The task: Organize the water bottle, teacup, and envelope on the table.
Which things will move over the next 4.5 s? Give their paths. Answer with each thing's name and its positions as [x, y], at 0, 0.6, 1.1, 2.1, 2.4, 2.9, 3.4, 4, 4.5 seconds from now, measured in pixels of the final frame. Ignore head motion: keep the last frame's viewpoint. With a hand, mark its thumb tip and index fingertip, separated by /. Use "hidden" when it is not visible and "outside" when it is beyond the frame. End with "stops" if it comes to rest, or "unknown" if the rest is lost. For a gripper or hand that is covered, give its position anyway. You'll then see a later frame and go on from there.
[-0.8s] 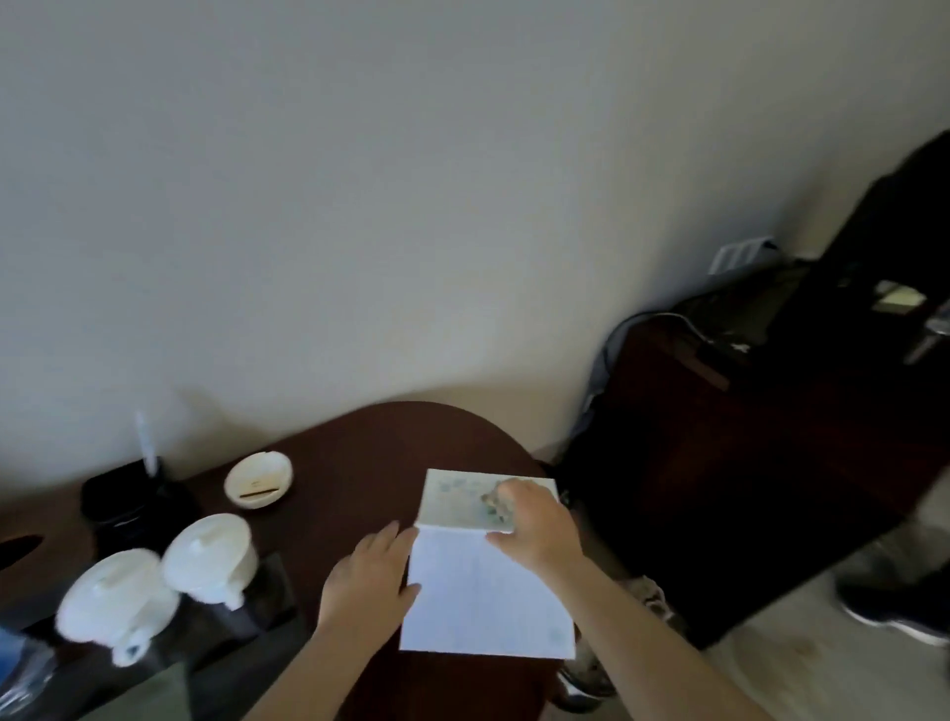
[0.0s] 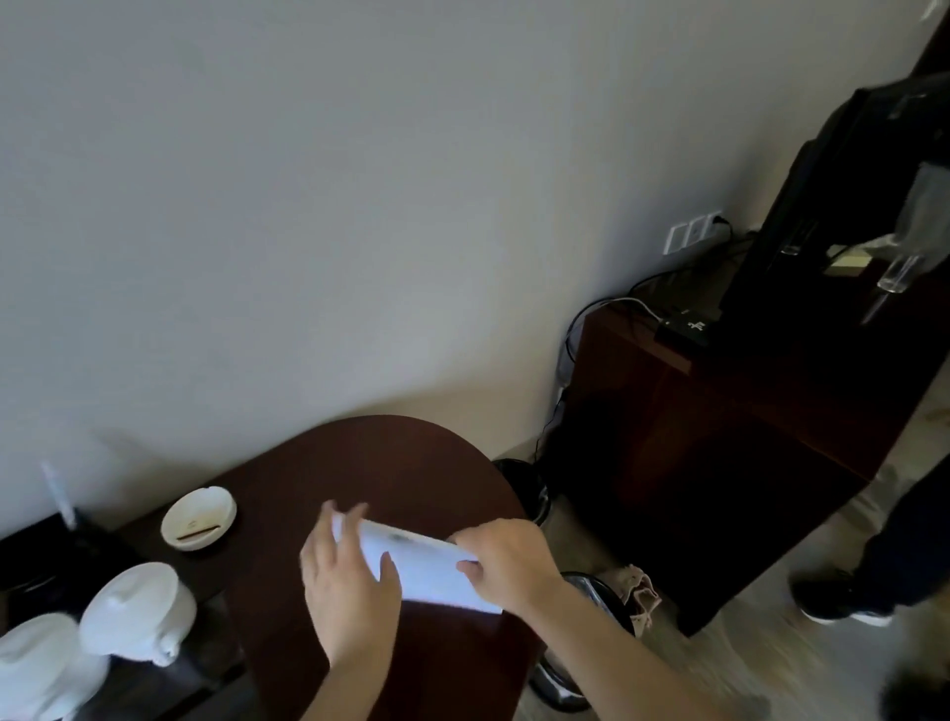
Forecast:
white illustrated booklet: [423, 566] [298, 623] outside outside outside outside outside outside outside
left hand: [385, 562]/[366, 519] [253, 626]/[277, 601] outside outside outside outside outside outside outside
right hand: [459, 557]/[465, 557] [334, 603]/[374, 558] outside outside outside outside outside outside outside

